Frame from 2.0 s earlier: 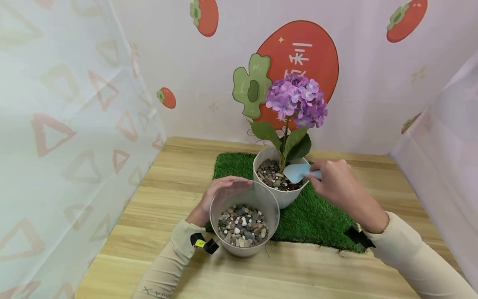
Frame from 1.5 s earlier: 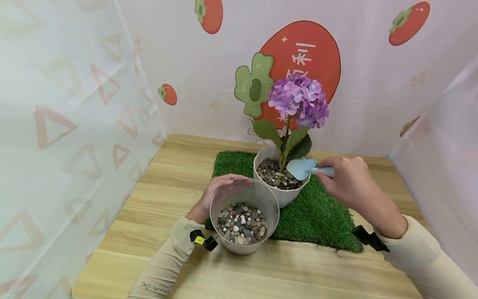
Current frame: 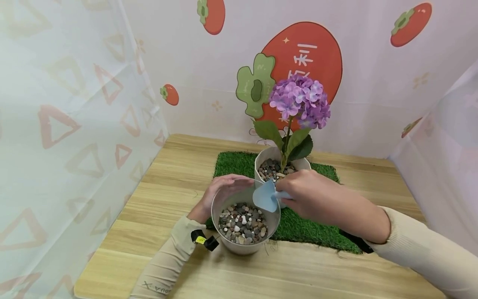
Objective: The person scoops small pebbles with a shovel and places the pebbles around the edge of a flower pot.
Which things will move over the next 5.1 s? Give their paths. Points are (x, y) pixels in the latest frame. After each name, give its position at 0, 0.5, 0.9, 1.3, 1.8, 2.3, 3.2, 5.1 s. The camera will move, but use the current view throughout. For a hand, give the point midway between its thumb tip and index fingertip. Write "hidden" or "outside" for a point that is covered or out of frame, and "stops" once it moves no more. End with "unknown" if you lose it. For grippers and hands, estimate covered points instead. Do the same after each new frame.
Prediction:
light blue garden shovel: (274, 195) (267, 211) (260, 215) (255, 219) (248, 213) (245, 215) (253, 214) (311, 196)
scoop of small pebbles: hidden hidden hidden hidden hidden (230, 220) (231, 213) (284, 186)
right hand: (279, 202) (272, 210) (260, 217) (258, 217) (245, 215) (241, 219) (261, 217) (327, 204)

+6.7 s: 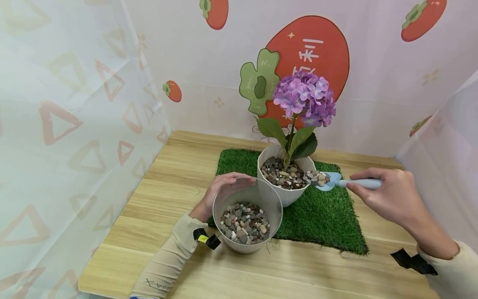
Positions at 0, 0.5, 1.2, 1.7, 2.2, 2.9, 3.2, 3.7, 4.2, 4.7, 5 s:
light blue garden shovel: (341, 183) (339, 180) (341, 174) (342, 175) (334, 169) (311, 178) (300, 184) (278, 194) (261, 197) (252, 195) (243, 200)
right hand: (347, 184) (344, 180) (346, 177) (346, 176) (343, 174) (321, 185) (308, 193) (283, 200) (269, 200) (260, 200) (253, 204)

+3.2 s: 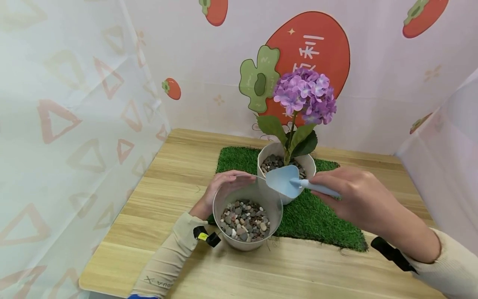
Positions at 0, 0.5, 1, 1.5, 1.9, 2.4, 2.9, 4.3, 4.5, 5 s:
light blue garden shovel: (300, 183) (279, 192) (262, 195) (252, 194) (244, 198) (249, 209) (249, 210) (261, 208) (265, 206) (279, 202)
scoop of small pebbles: hidden hidden hidden hidden hidden hidden (238, 221) (234, 217) (237, 213) (251, 206)
right hand: (309, 191) (284, 198) (270, 198) (260, 198) (254, 202) (252, 210) (251, 212) (270, 205) (275, 204) (293, 200)

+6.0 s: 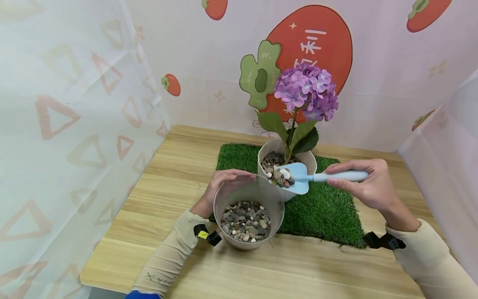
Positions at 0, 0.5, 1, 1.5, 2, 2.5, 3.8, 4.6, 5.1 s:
light blue garden shovel: (311, 178) (313, 166) (306, 168) (302, 169) (304, 168) (310, 167) (286, 182) (263, 201) (263, 206)
scoop of small pebbles: (282, 176) (285, 163) (282, 167) (278, 171) (280, 175) hidden hidden hidden hidden
right hand: (329, 179) (329, 166) (317, 168) (311, 171) (314, 171) (321, 172) (297, 189) (274, 201) (263, 210)

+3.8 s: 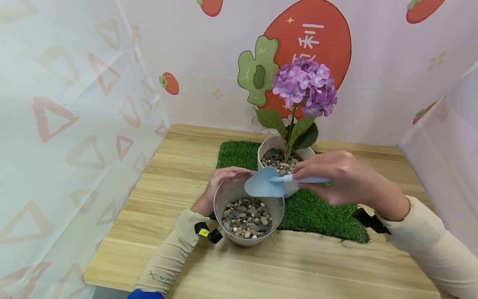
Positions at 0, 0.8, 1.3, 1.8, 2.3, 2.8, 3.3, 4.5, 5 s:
light blue garden shovel: (285, 179) (263, 198) (263, 203) (263, 214) (256, 220) (248, 212) (249, 212) (257, 210) (268, 205)
scoop of small pebbles: hidden hidden hidden hidden (241, 225) (232, 215) (227, 210) (230, 202) (240, 196)
right hand: (296, 185) (274, 199) (263, 208) (261, 212) (253, 218) (245, 215) (250, 215) (267, 215) (281, 211)

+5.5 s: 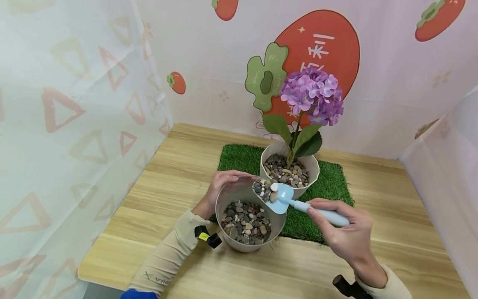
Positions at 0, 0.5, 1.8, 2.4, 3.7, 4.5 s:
light blue garden shovel: (294, 203) (319, 197) (332, 195) (333, 191) (323, 177) (301, 176)
scoop of small pebbles: (266, 190) (292, 182) (304, 185) (305, 186) hidden hidden
right hand: (309, 210) (336, 205) (345, 194) (343, 187) (330, 178) (314, 184)

